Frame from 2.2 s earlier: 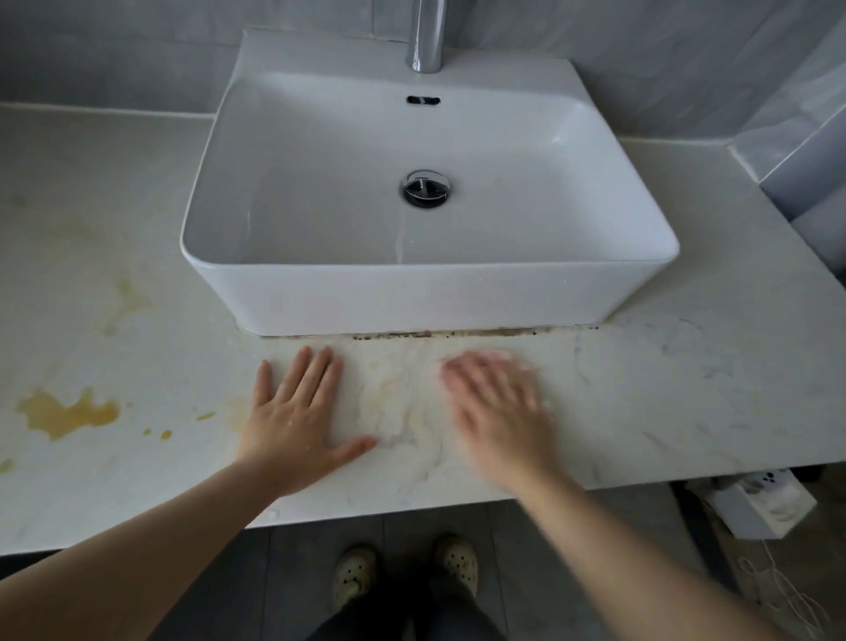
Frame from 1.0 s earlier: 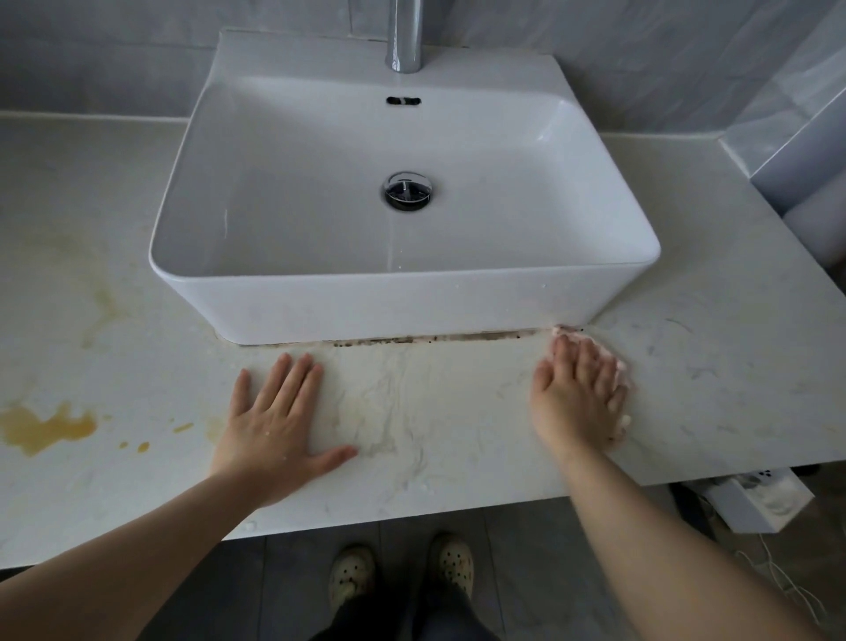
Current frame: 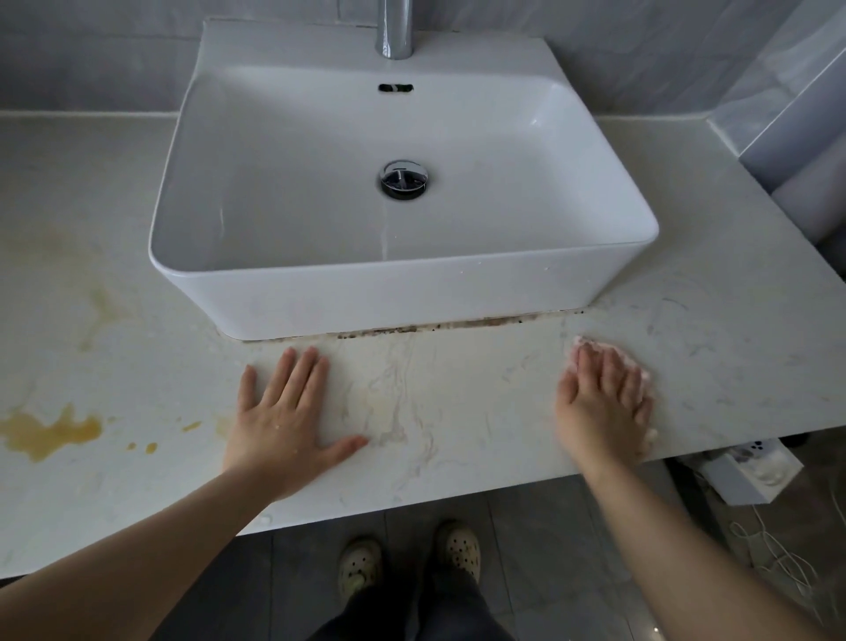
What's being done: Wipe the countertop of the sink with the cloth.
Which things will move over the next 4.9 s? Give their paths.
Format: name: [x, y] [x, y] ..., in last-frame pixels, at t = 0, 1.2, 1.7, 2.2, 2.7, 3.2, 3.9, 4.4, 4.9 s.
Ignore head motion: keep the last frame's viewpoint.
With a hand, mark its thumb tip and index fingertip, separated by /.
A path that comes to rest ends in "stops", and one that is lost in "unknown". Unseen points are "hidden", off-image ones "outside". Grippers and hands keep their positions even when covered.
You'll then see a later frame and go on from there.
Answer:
small pink patterned cloth: [612, 379] [471, 400] [421, 378] [404, 369] [388, 371] [393, 405] [404, 398] [380, 385] [274, 399]
left hand: [365, 429]/[318, 350] [359, 428]/[317, 351] [243, 461]/[223, 351] [213, 485]/[205, 354] [178, 495]/[186, 350] [179, 494]/[180, 356] [172, 497]/[173, 357] [190, 492]/[165, 358] [68, 478]/[26, 386]
right hand: [578, 372]/[594, 342] [422, 414]/[426, 374] [351, 389]/[369, 348] [363, 357]/[398, 324] [337, 365]/[355, 330] [341, 407]/[359, 361] [329, 396]/[356, 356] [322, 389]/[355, 345] [194, 414]/[229, 364]

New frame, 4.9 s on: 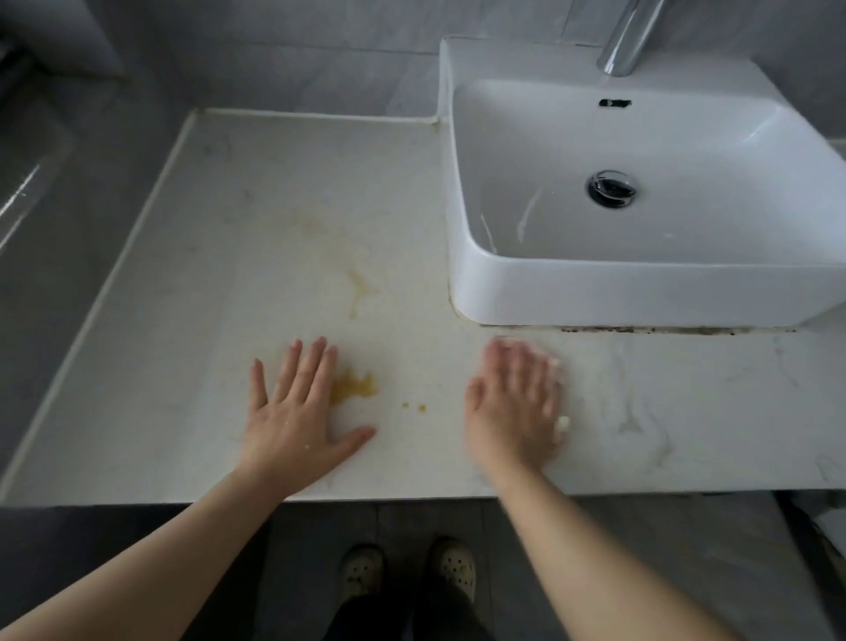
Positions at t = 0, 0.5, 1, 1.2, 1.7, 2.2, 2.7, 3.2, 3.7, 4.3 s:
small pink patterned cloth: [526, 378] [486, 390] [507, 365] [441, 362] [475, 360] [459, 364] [420, 353] [422, 377] [382, 392] [180, 375]
left hand: [373, 423]/[325, 342] [381, 420]/[351, 329] [377, 415]/[348, 339] [376, 412]/[341, 359] [324, 411]/[278, 332] [230, 430]/[206, 358] [182, 406]/[189, 354] [155, 446]/[160, 407] [119, 457]/[119, 421] [57, 484]/[78, 467]
right hand: [460, 383]/[473, 343] [439, 388]/[454, 353] [451, 365]/[459, 328] [430, 376]/[423, 344] [427, 370]/[436, 334] [408, 368]/[424, 331] [386, 355]/[402, 317] [373, 386]/[390, 345] [334, 405]/[351, 359] [138, 401]/[118, 367]

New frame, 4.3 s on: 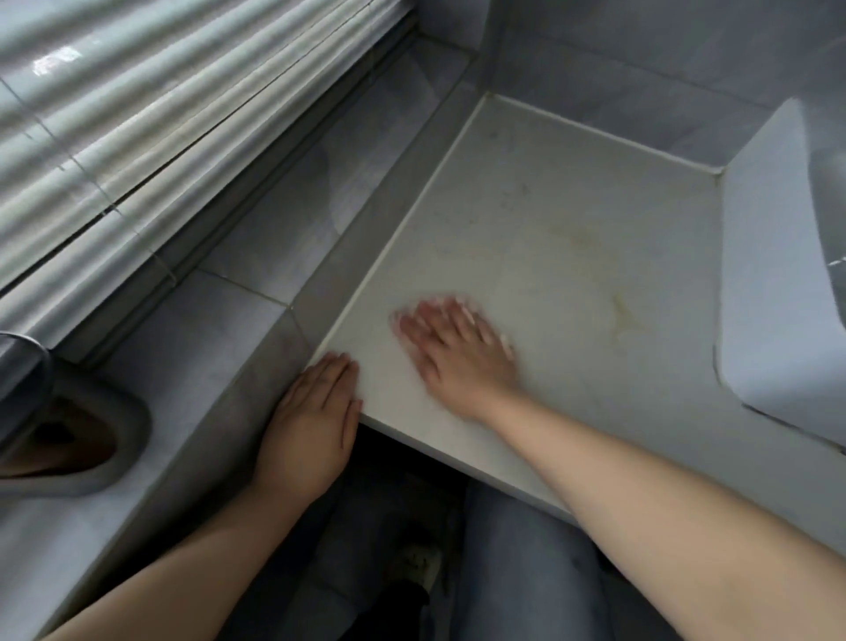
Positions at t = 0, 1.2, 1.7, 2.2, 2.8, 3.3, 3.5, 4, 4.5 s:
small pink patterned cloth: [452, 333] [625, 340] [664, 323] [638, 328] [635, 318] outside outside [754, 317] [644, 344]
left hand: [356, 388]/[348, 376] [527, 317]/[507, 268] [550, 292]/[532, 248] [552, 292]/[534, 248] [551, 293]/[533, 247] [595, 314]/[577, 272] [624, 342]/[612, 291] [627, 344]/[612, 292] [577, 334]/[557, 310]
right hand: [415, 342]/[403, 304] [587, 349]/[579, 322] [632, 323]/[633, 302] [621, 346]/[635, 305] [615, 318]/[626, 322] outside outside outside [647, 312]/[664, 295]

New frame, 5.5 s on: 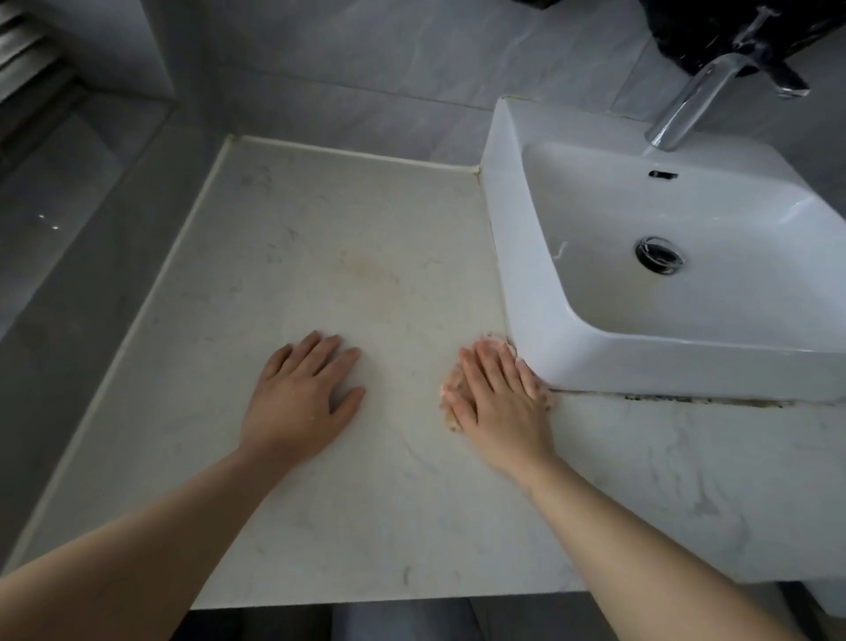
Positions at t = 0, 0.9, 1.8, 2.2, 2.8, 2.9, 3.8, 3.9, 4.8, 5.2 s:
small pink patterned cloth: [489, 381] [516, 458] [211, 397] [149, 434] [405, 372] [461, 323] [368, 317] [437, 275] [220, 270] [379, 293]
left hand: [357, 386]/[350, 351] [233, 470]/[238, 421] [114, 520]/[121, 477] [84, 522]/[63, 455] [226, 390]/[204, 334] [230, 386]/[191, 328] [230, 374]/[175, 358] [229, 374]/[174, 358] [226, 391]/[165, 364] [207, 378]/[174, 349]
right hand: [453, 399]/[464, 366] [479, 458]/[490, 423] [164, 419]/[158, 371] [90, 490]/[80, 441] [374, 369]/[371, 337] [426, 315]/[436, 286] [347, 313]/[350, 292] [409, 267]/[425, 244] [179, 272]/[187, 237] [353, 292]/[358, 266]

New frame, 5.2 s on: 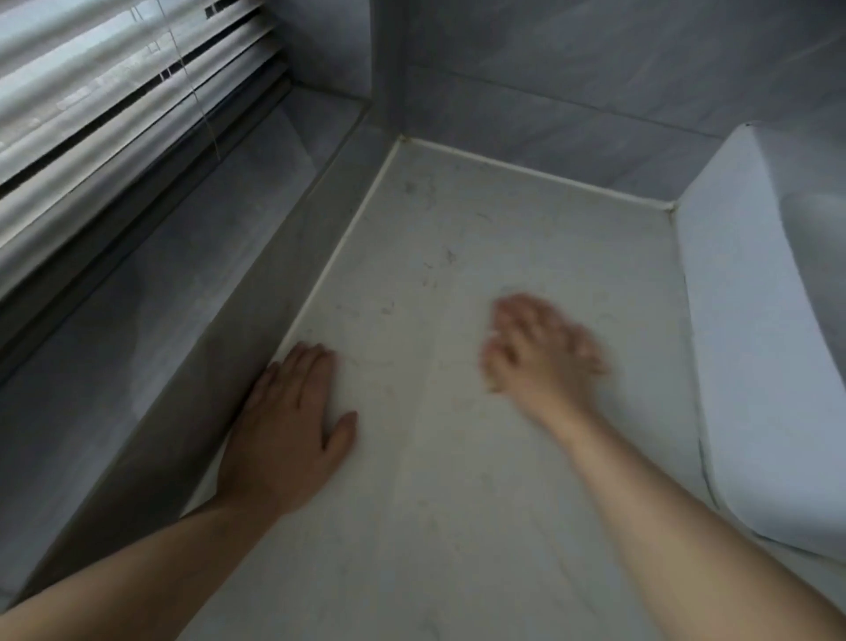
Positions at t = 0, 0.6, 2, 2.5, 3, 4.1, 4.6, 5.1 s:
small pink patterned cloth: [539, 346] [586, 395] [442, 284] [392, 248] [394, 250] [644, 244] [630, 274] [435, 240]
left hand: [347, 408]/[318, 363] [348, 404]/[343, 362] [400, 314]/[356, 283] [399, 321]/[360, 289] [397, 322]/[354, 290] [396, 320]/[354, 283] [402, 315]/[361, 264] [370, 338]/[341, 319]
right hand: [513, 342]/[516, 306] [557, 393]/[560, 347] [424, 279]/[411, 247] [361, 254]/[345, 230] [368, 238]/[357, 213] [618, 228]/[643, 217] [593, 263]/[615, 248] [400, 233]/[411, 204]

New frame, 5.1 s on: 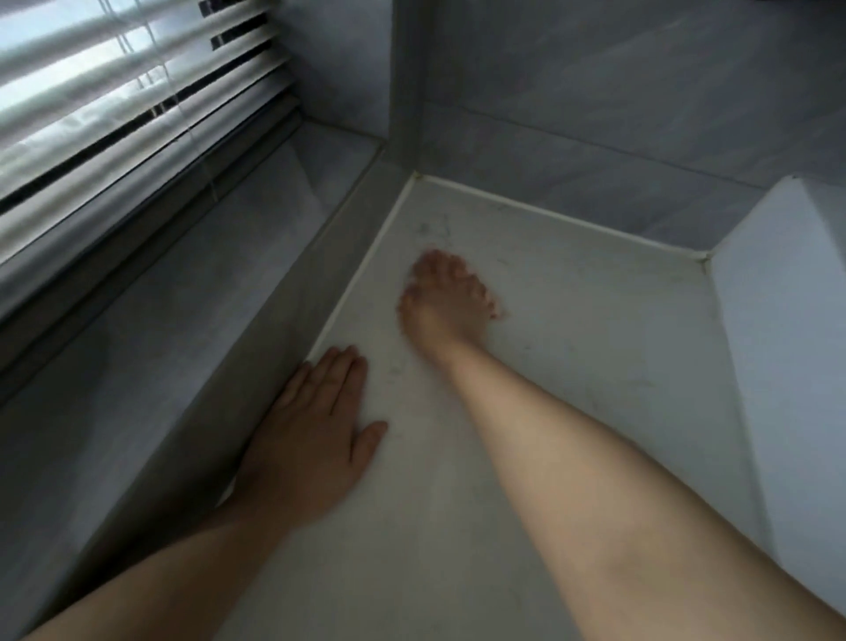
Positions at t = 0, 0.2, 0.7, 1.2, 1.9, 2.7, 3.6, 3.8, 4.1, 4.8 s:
small pink patterned cloth: [452, 288] [403, 273] [411, 282] [513, 298] [605, 497] outside outside outside outside outside
left hand: [378, 406]/[345, 376] [375, 418]/[348, 371] [376, 419]/[351, 368] [375, 422]/[354, 369] [387, 471]/[382, 397] outside/[375, 555] outside/[490, 618] outside outside outside
right hand: [415, 280]/[427, 248] [380, 246]/[384, 242] [374, 271]/[370, 238] [472, 294]/[476, 264] [586, 513]/[570, 452] outside/[579, 558] outside outside outside outside

